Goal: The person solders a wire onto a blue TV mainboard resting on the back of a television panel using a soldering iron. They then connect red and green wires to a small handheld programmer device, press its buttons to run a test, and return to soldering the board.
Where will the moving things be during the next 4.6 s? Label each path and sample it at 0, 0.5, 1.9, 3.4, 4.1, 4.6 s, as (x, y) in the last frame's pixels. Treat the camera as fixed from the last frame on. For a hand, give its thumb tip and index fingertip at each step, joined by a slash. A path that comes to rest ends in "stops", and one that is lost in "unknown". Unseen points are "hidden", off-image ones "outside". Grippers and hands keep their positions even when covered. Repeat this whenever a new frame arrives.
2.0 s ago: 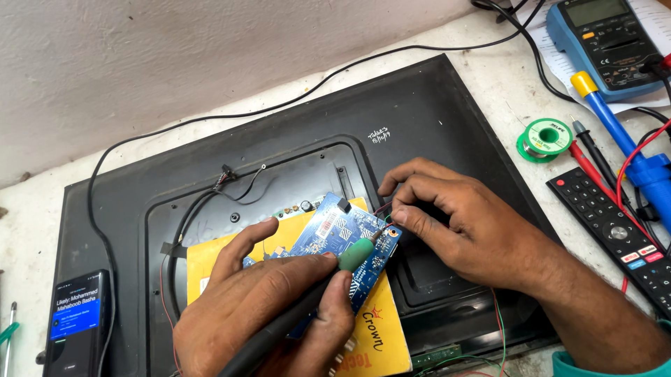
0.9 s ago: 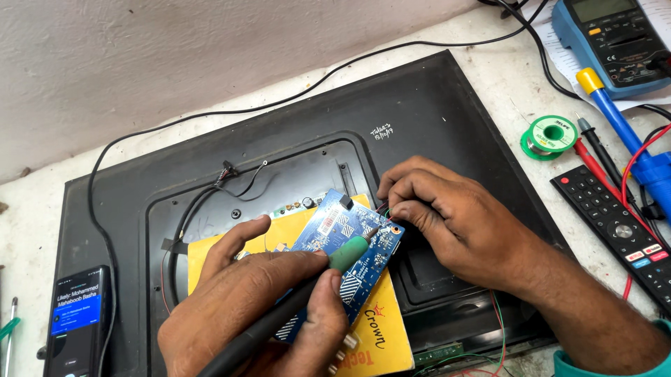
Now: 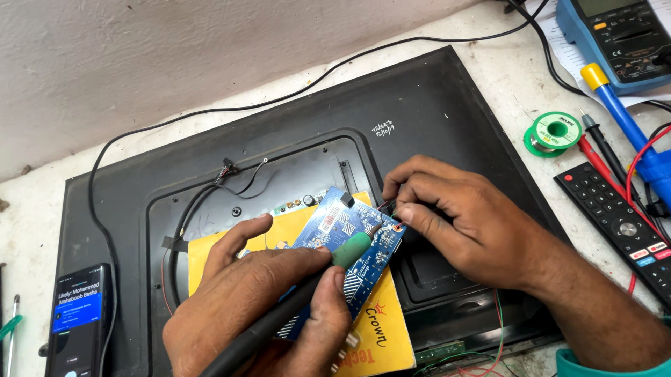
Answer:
soldering iron with green and black handle: (307, 290) (310, 283) (343, 269) (342, 269) (337, 268) (336, 268)
thin red and green wires: (499, 319) (505, 312) (490, 293) (495, 295) (490, 291) (487, 289)
left hand: (337, 271)/(326, 253) (339, 268)/(329, 252) (368, 253)/(357, 245) (365, 252)/(352, 245) stops

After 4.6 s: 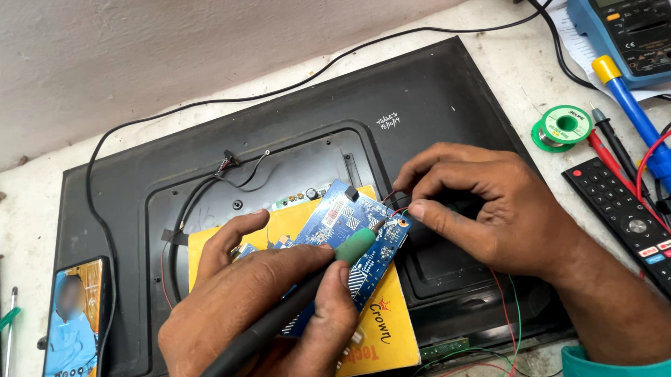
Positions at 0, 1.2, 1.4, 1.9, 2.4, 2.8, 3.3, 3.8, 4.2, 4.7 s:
soldering iron with green and black handle: (311, 286) (316, 285) (318, 284) (312, 281) (311, 279) (308, 279) (304, 276) (309, 275) (303, 272) (400, 305)
thin red and green wires: (513, 312) (505, 310) (504, 310) (498, 307) (492, 305) (490, 305) (484, 303) (487, 301) (475, 298) (477, 300)
left hand: (346, 267)/(330, 253) (350, 263)/(339, 253) (348, 263)/(339, 253) (346, 261)/(334, 248) (344, 262)/(333, 250) (341, 261)/(331, 250) (335, 262)/(321, 248) (339, 266)/(325, 251) (329, 264)/(317, 252) (384, 351)/(401, 300)
right hand: (417, 211)/(418, 210) (404, 217)/(405, 215) (405, 216)/(406, 215) (401, 217)/(401, 213) (396, 217)/(397, 214) (394, 219)/(395, 217) (391, 218)/(392, 216) (395, 216)/(396, 214) (395, 212)/(396, 209) outside/(429, 317)

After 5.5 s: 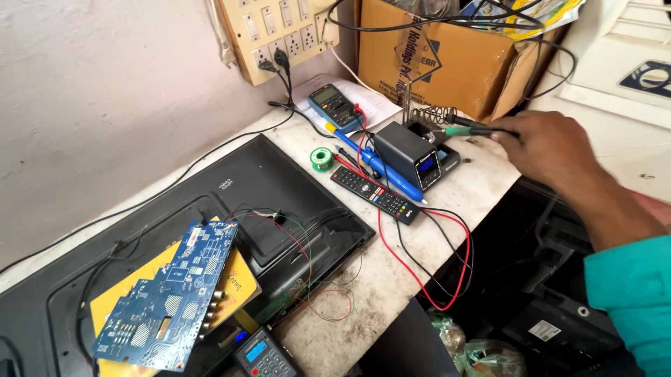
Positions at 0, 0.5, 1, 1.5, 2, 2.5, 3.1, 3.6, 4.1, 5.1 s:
soldering iron with green and black handle: (477, 131) (460, 138) (437, 147) (407, 158) hidden hidden hidden hidden hidden hidden
handheld programmer with keypad: (266, 357) (266, 357) (266, 357) (266, 357) (266, 357) (263, 372) (263, 371) (267, 373) stops

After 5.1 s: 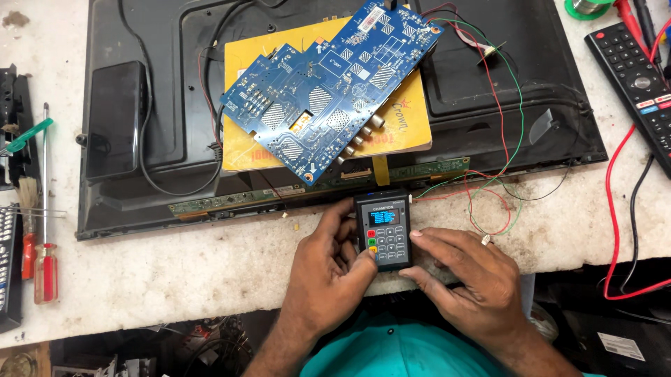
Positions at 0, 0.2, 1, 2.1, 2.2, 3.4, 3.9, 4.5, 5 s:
left hand: (369, 257)/(358, 202) (371, 253)/(361, 202) (374, 260)/(361, 196) (361, 270)/(360, 196) (360, 271)/(364, 199) (366, 271)/(365, 193) (371, 277)/(350, 184) (374, 267)/(342, 201) (355, 229)/(346, 208)
right hand: (407, 275)/(418, 236) (407, 276)/(418, 236) (409, 274)/(419, 236) (411, 270)/(421, 233) (412, 269)/(420, 232) (415, 266)/(421, 234) (414, 265)/(421, 234) (409, 268)/(416, 235) (666, 16)/outside

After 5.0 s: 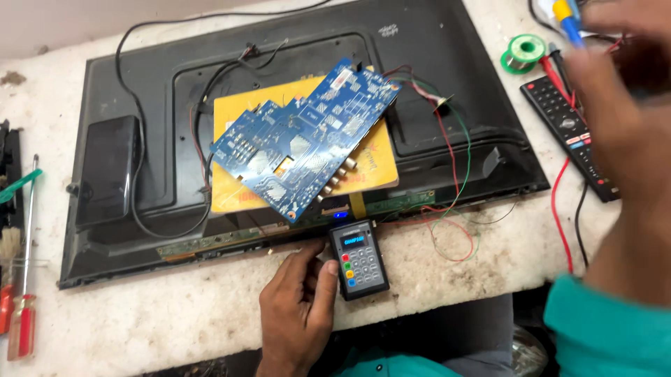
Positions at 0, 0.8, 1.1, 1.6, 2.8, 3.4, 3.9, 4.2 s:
small sensor board with red LED and cable: (442, 103) (438, 95) (434, 83) (440, 91) stops
left hand: (334, 265)/(325, 244) (322, 276)/(318, 252) (369, 310)/(333, 268) (374, 305)/(340, 263) (376, 305)/(345, 264) (376, 307)/(345, 265) (376, 306)/(345, 264) (376, 307)/(353, 268)
right hand: (566, 77)/(581, 51) (449, 104)/(443, 87) (441, 90)/(437, 70) (456, 93)/(435, 68) (476, 43)/(485, 41) (478, 50)/(484, 47) (479, 54)/(484, 50) (483, 54)/(489, 49)

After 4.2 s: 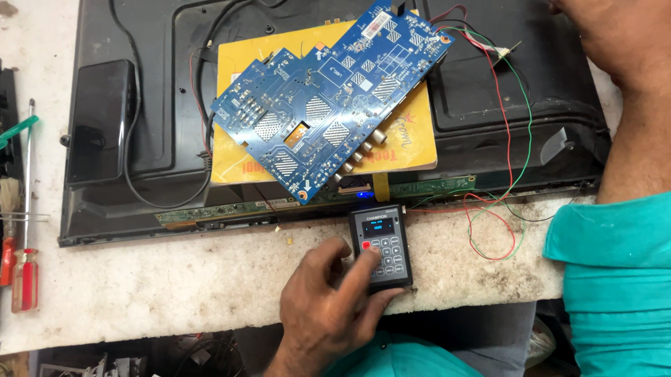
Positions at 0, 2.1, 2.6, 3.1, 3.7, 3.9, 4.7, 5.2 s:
left hand: (395, 294)/(374, 251) (400, 300)/(394, 261) (398, 299)/(393, 259) (396, 291)/(391, 255) stops

